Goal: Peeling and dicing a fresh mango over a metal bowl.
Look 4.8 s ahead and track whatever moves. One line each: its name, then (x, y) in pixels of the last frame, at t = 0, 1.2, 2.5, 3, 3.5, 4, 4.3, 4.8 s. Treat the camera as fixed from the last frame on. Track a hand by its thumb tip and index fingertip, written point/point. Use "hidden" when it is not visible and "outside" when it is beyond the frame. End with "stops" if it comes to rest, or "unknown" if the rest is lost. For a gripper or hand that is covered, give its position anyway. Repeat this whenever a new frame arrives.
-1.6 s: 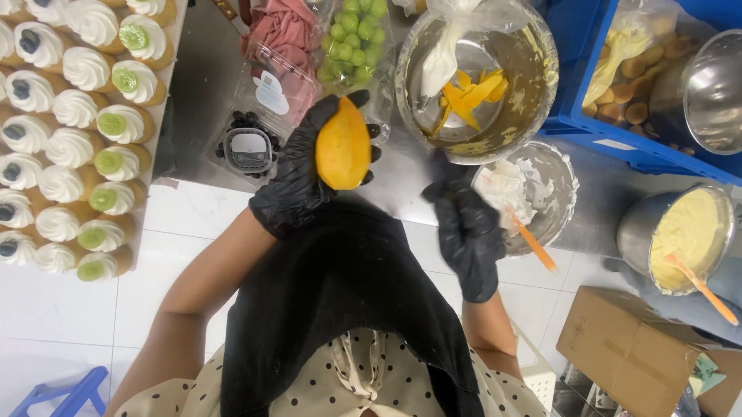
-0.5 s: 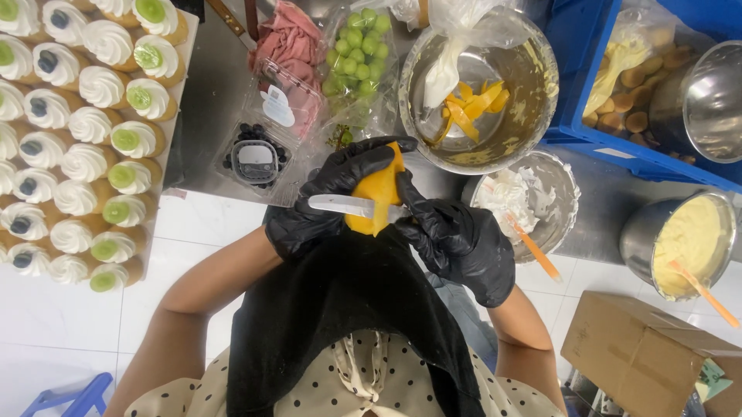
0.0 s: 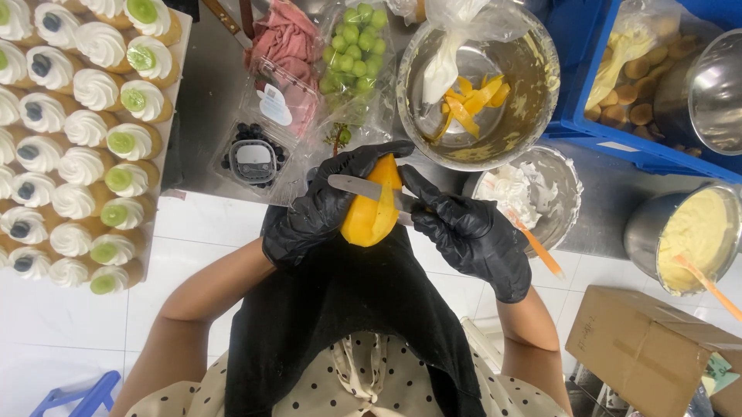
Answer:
peeled mango: (373, 205) (336, 152) (354, 160) (368, 174) (353, 179) (362, 165) (306, 185) (253, 265)
yellow-handled paring knife: (388, 196) (457, 144) (368, 208) (331, 203) (379, 201) (319, 160) (269, 169) (214, 238)
left hand: (370, 166)/(404, 145) (319, 110)/(361, 103) (300, 107)/(330, 106) (296, 119)/(327, 118) (286, 112)/(318, 110) (128, 106)/(165, 85) outside/(18, 146) outside
right hand: (421, 222)/(413, 189) (458, 166)/(444, 145) (398, 219)/(388, 187) (398, 219)/(394, 193) (402, 219)/(397, 191) (395, 183)/(385, 164) (357, 163)/(341, 148) (300, 199)/(270, 193)

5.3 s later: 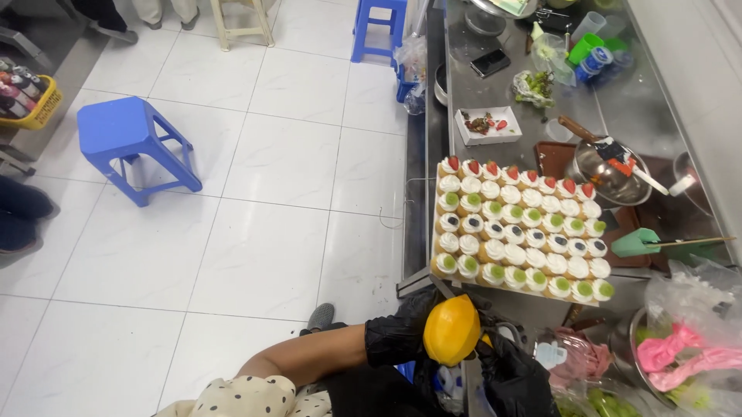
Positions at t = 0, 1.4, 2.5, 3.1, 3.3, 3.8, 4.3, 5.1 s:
peeled mango: (452, 330) (640, 157) (649, 150) (631, 159) (594, 168) (510, 187) (459, 174) (503, 327)
yellow-handled paring knife: (444, 288) hidden hidden hidden (615, 219) (689, 230) outside outside
small steel bowl with diced fruit: (611, 174) (611, 174) (611, 174) (611, 174) (605, 173) (690, 162) (647, 389) outside
long wooden-handled serrated knife: (611, 154) (611, 154) (611, 154) (611, 154) (606, 154) (611, 208) (624, 331) outside
orange toothed scraper: (623, 164) (623, 164) (623, 164) (623, 164) (621, 166) (641, 231) (690, 389) outside
black cream-smeared scraper: (611, 151) (611, 151) (611, 151) (611, 151) (609, 151) (622, 210) (650, 345) outside
oval mango slice: hidden hidden (617, 165) (591, 174) (556, 182) (475, 201) (418, 185) (456, 335)
left hand: (345, 189)/(370, 191) (651, 142)/(673, 154) (636, 148)/(643, 158) (602, 148)/(609, 168) (574, 155)/(581, 178) (491, 172)/(506, 199) (439, 161)/(463, 185) (486, 302)/(501, 335)
right hand: (484, 351)/(484, 324) (644, 205)/(650, 191) (690, 221)/(686, 194) (608, 216)/(596, 217) (600, 214)/(603, 216) (699, 216)/(691, 215) outside outside

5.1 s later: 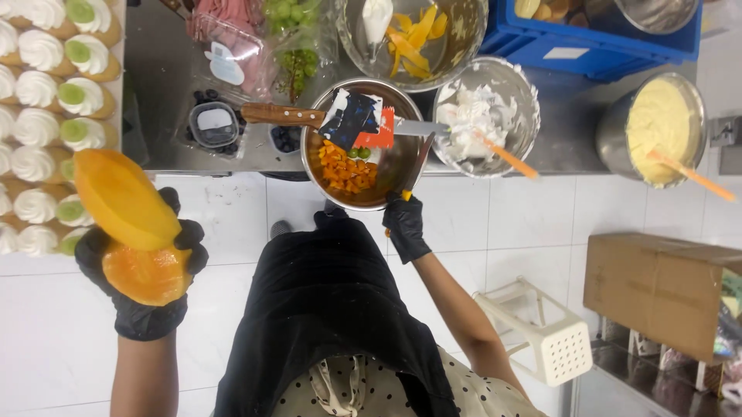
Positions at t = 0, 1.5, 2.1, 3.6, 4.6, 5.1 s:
peeled mango: (125, 199) (167, 145) (168, 137) (167, 162) (170, 165) (184, 158)
yellow-handled paring knife: (415, 174) (389, 124) (412, 157) (356, 183) (290, 106) (365, 103)
long wooden-handled serrated knife: (344, 122) (348, 109) (348, 109) (348, 109) (357, 96) (441, 40)
orange toothed scraper: (378, 127) (357, 99) (380, 120) outside stops
black cream-smeared scraper: (351, 119) (339, 146) (339, 146) (346, 140) outside outside
oval mango slice: (146, 273) (171, 207) (170, 198) (180, 225) (179, 228) (188, 219)
left hand: (76, 237)/(141, 201) (125, 167)/(181, 149) (136, 162)/(177, 137) (124, 193)/(185, 169) (147, 187)/(202, 160) (175, 174)/(231, 156)
right hand: (390, 195)/(391, 205) (352, 135)/(358, 135) (376, 161)/(377, 160) (372, 165)/(367, 161) (328, 111)/(323, 92) outside

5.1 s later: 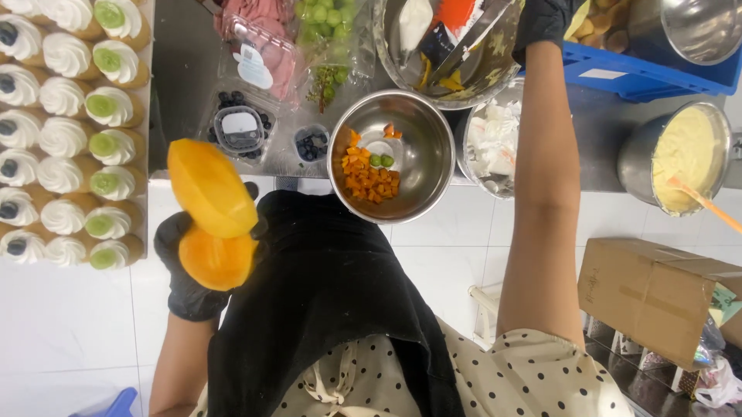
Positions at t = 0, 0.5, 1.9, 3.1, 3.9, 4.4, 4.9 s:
peeled mango: (211, 188) (358, 157) (394, 172) (390, 175) (389, 194) (401, 196) (390, 201)
yellow-handled paring knife: (395, 125) (467, 125) (449, 172) (393, 216) (406, 222) (384, 197) (372, 205)
long wooden-handled serrated knife: (470, 42) hidden hidden (429, 61) stops
oval mango slice: (217, 258) (327, 206) (379, 127) stops
left hand: (202, 207)/(256, 183) (333, 166)/(355, 161) (381, 141)/(400, 116) (361, 115)/(387, 117) (320, 143)/(341, 142) (321, 145)/(341, 143) (318, 154)/(336, 151)
right hand: outside (461, 118)/(450, 110) (419, 193)/(415, 173) (412, 233)/(413, 227) (425, 233)/(422, 225) (423, 222)/(423, 212) (422, 225)/(420, 209)

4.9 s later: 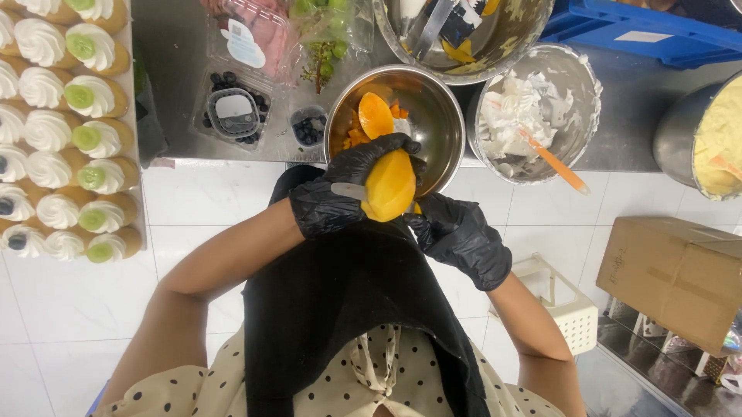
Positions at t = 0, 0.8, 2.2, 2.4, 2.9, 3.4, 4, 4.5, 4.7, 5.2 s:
peeled mango: (390, 185) (385, 181) (361, 145) (389, 140) (400, 144) (394, 151) (392, 148) (393, 166) (380, 165) (388, 181)
yellow-handled paring knife: (364, 193) (361, 178) (400, 179) (388, 191) (382, 186) (388, 194) (385, 179) (384, 186) (388, 188) (374, 182)
oval mango slice: hidden (389, 172) (400, 125) stops
left hand: (312, 137)/(332, 133) (309, 142)/(328, 136) (364, 117)/(378, 107) (395, 142)/(402, 101) (402, 138)/(410, 103) (405, 154)/(407, 110) (381, 111)/(389, 103) (390, 136)/(399, 127) (387, 140)/(397, 130) (381, 144)/(391, 137)
right hand: (417, 214)/(415, 198) (419, 206)/(420, 197) (409, 227)/(407, 210) (410, 219)/(411, 196) (408, 212)/(425, 175) (411, 211)/(422, 180) (409, 202)/(422, 172) (408, 209)/(416, 186) (406, 209)/(412, 190) (403, 210)/(408, 190)

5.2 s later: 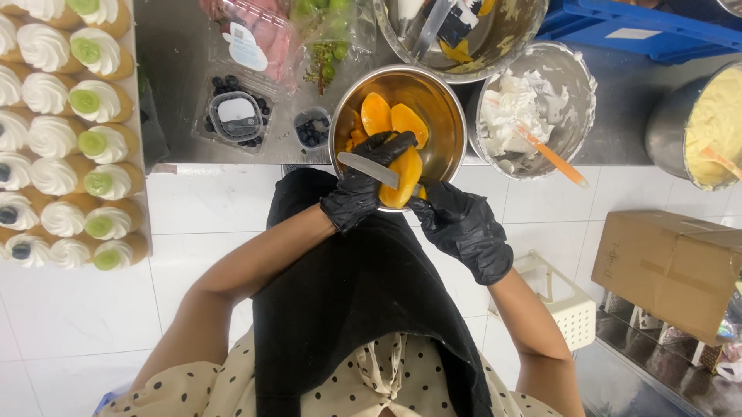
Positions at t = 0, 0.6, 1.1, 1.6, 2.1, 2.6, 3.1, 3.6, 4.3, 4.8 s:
peeled mango: (400, 177) (404, 174) (392, 168) (404, 172) (411, 175) (398, 169) (380, 145) (378, 144) (406, 133) (404, 149)
yellow-handled paring knife: (388, 177) (398, 168) (408, 168) (403, 158) (405, 154) (404, 153) (413, 134) (447, 164) (403, 185) (402, 183)
left hand: (392, 140)/(402, 133) (406, 149)/(420, 138) (409, 148)/(422, 136) (409, 139)/(419, 132) (406, 131)/(416, 129) (404, 128)/(415, 130) (379, 110)/(398, 115) (374, 111)/(397, 101) (399, 123)/(405, 91) (400, 123)/(410, 106)
right hand: (419, 204)/(423, 183) (433, 196)/(431, 189) (435, 186)/(432, 179) (433, 179)/(431, 178) (432, 178)/(434, 178) (426, 176)/(424, 173) (431, 159)/(421, 173) (461, 200)/(450, 213) (431, 204)/(435, 168) (428, 200)/(429, 165)

